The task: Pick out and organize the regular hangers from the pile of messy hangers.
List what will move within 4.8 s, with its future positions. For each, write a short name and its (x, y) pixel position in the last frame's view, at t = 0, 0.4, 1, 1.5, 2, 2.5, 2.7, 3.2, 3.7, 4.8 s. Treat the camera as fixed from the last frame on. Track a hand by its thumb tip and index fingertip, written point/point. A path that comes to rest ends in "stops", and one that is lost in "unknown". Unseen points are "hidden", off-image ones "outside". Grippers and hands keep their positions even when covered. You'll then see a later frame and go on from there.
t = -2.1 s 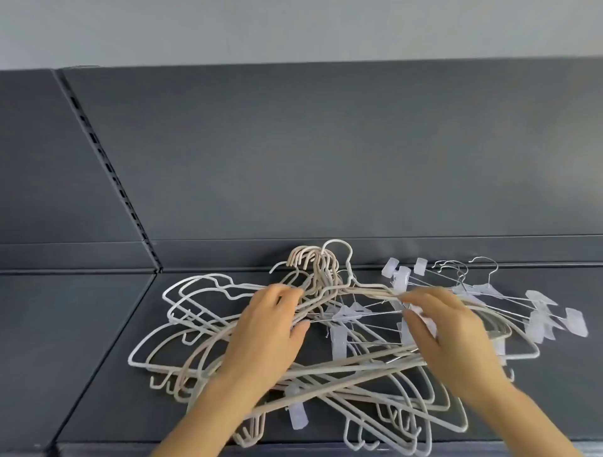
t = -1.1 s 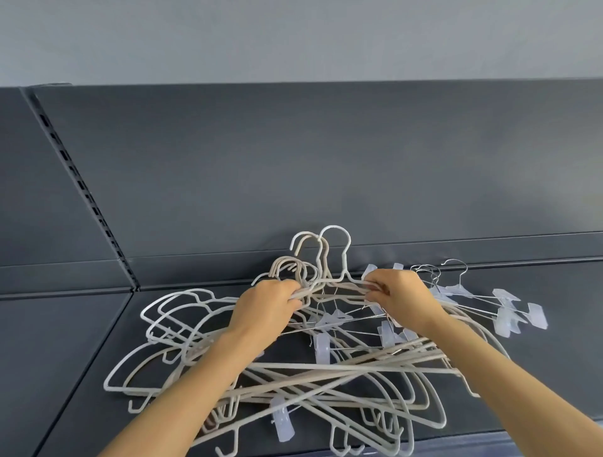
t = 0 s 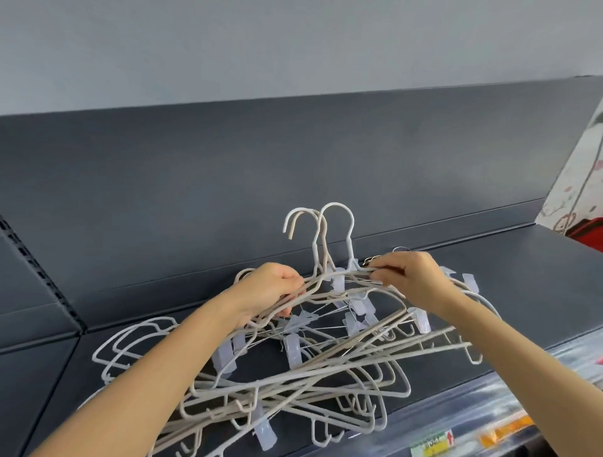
white hanger: (356, 316) (391, 296) (513, 255) (558, 258) (555, 263) (543, 263) (540, 263) (548, 264) stops
white hanger: (316, 325) (343, 303) (445, 258) (456, 225) (459, 217) (463, 220) (469, 227) (475, 250) (497, 257) (534, 265)
beige hanger: (327, 317) (360, 295) (459, 252) (472, 218) (474, 211) (478, 216) (483, 221) (493, 245) (513, 253) (567, 263)
left hand: (303, 276)/(306, 296) (329, 259)/(331, 276) (437, 217)/(439, 235) (444, 189)/(448, 206) (447, 181)/(450, 199) (450, 187)/(453, 206) (453, 192)/(456, 211) (474, 209)/(475, 226) (488, 223)/(475, 224) (533, 227)/(516, 239)
right hand: (375, 272)/(368, 272) (404, 259)/(403, 265) (523, 224)/(521, 231) (573, 234)/(572, 242) (570, 244)/(573, 251) (559, 244)/(562, 254) (556, 244)/(550, 241) (542, 225)/(538, 227) (571, 229)/(576, 259) (599, 255)/outside

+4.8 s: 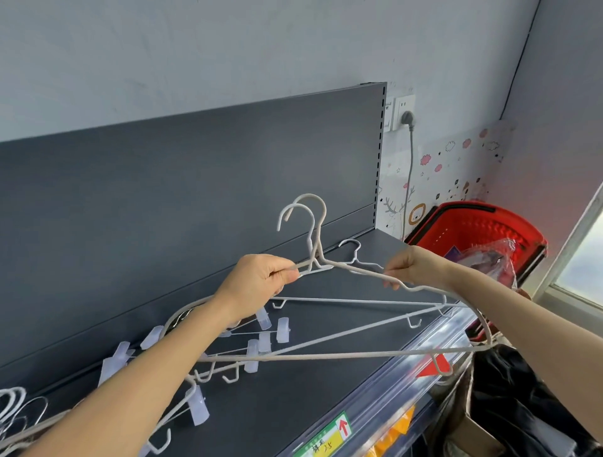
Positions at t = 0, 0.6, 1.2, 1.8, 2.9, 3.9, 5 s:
white hanger: (316, 306) (308, 289) (301, 278) (363, 275) (367, 277) (354, 267) (354, 267)
beige hanger: (325, 309) (321, 302) (318, 292) (334, 335) (339, 334) (326, 343) (289, 371)
left hand: (295, 269)/(283, 285) (284, 258)/(284, 271) (294, 244)/(288, 254) (313, 293)/(311, 305) (323, 299)/(319, 311) (241, 336)/(242, 347) (206, 376)/(204, 347)
right hand: (383, 276)/(386, 286) (371, 264)/(377, 275) (367, 264)/(369, 271) (419, 268)/(421, 280) (405, 298)/(396, 257) (347, 301)/(341, 301) (285, 336)/(287, 336)

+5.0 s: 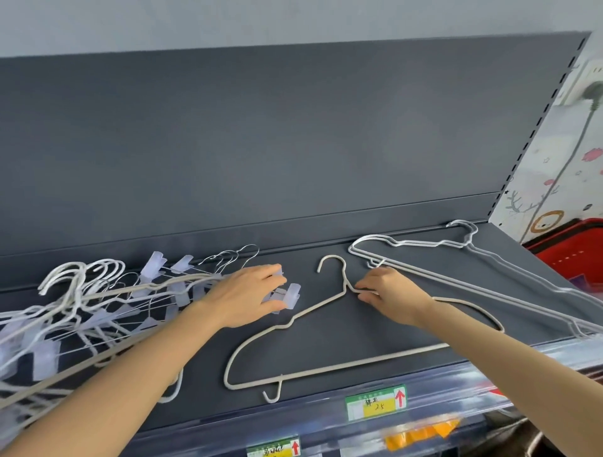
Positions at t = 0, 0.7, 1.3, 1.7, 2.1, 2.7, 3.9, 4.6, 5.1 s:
white hanger: (85, 344) (85, 344) (85, 344) (87, 343) (100, 329) (109, 308) (164, 242) (161, 208) (159, 191)
pair of beige hangers: (85, 332) (85, 332) (85, 332) (85, 332) (93, 335) (76, 336) (96, 331) (62, 306) (22, 301)
left hand: (286, 301)/(287, 277) (118, 344)/(129, 294) (14, 350)/(29, 334) (13, 329)/(21, 338) outside/(19, 315) (4, 294)/(8, 311) (12, 325)/(30, 322) outside outside
right hand: (361, 295)/(363, 297) (197, 309)/(203, 296) (131, 308)/(136, 295) (135, 305)/(144, 298) (127, 365)/(107, 276) (143, 267)/(140, 269) (198, 231)/(194, 232) (196, 207)/(189, 205) (197, 197)/(184, 187)

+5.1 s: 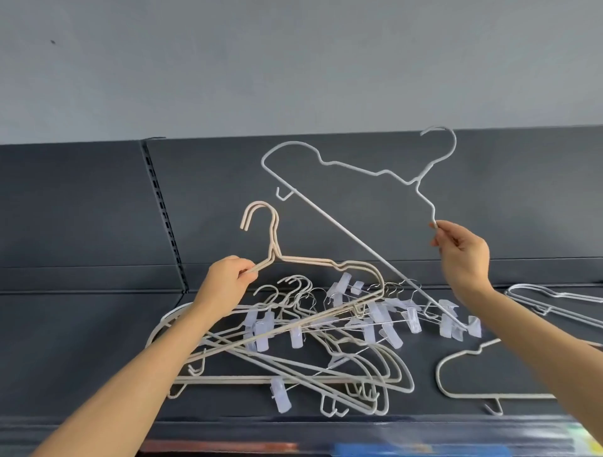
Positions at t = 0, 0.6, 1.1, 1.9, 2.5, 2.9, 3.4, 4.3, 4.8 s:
white hanger: (394, 224) (396, 228) (443, 244) outside outside outside outside outside outside
pair of beige hangers: (278, 295) (296, 287) (368, 298) (551, 334) (581, 346) (578, 337) (576, 347) (533, 350) (528, 365)
left hand: (252, 270)/(255, 282) (272, 257)/(278, 258) (345, 262)/(350, 266) (536, 291)/(538, 298) (566, 299)/(567, 309) (565, 296)/(562, 305) (568, 304)/(559, 312) (519, 314)/(524, 326) (502, 325)/(513, 334)
right hand: (439, 230)/(429, 222) (447, 233)/(436, 225) (499, 247)/(487, 244) outside outside outside outside outside outside

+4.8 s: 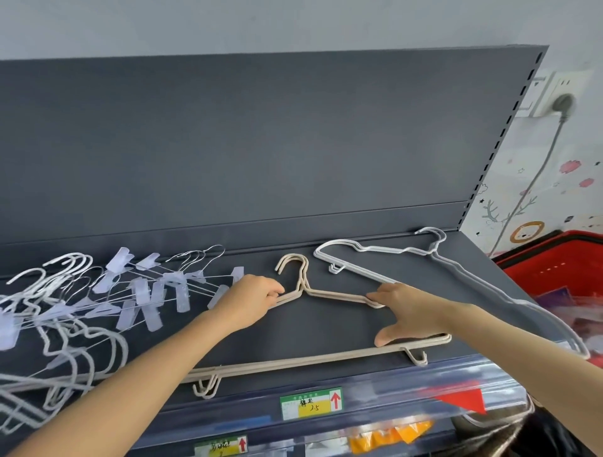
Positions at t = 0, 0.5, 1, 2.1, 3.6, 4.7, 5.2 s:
wire hanger with clips: hidden hidden (71, 311) (71, 311) (167, 266) (206, 271) (206, 271)
left hand: (269, 292)/(281, 300) (276, 300)/(279, 279) (224, 307)/(208, 271) outside (4, 294)/(4, 243) outside/(7, 293) outside
right hand: (372, 341)/(367, 302) (351, 303)/(351, 276) (290, 297)/(288, 276) (89, 327)/(104, 326) (140, 269)/(140, 269) (128, 295)/(117, 308) (129, 293)/(128, 297)

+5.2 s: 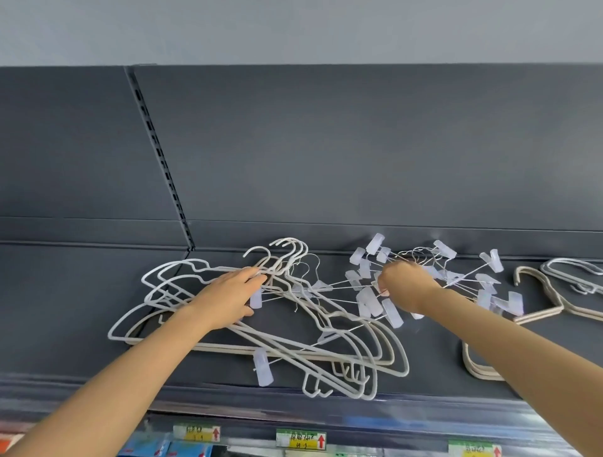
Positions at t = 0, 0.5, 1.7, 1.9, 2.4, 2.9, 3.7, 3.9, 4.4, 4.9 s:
pair of white hangers: (271, 313) (271, 313) (271, 313) (271, 313) (263, 309) (269, 299) (281, 267) (293, 263) (367, 264) (480, 278)
left hand: (253, 305)/(267, 267) (234, 304)/(246, 279) (269, 296)/(275, 264) (234, 292)/(238, 263) (214, 300)/(212, 271) (211, 282)/(205, 246) (201, 247)/(206, 252) (231, 233)/(233, 237) (328, 232)/(335, 230) (486, 251)/(488, 222)
right hand: (397, 283)/(382, 286) (306, 305)/(323, 303) (324, 288)/(323, 284) (272, 323)/(285, 300) (277, 306)/(288, 307) (294, 282)/(292, 289) (316, 251)/(322, 260) (323, 248)/(324, 254) (435, 256)/(426, 254) outside

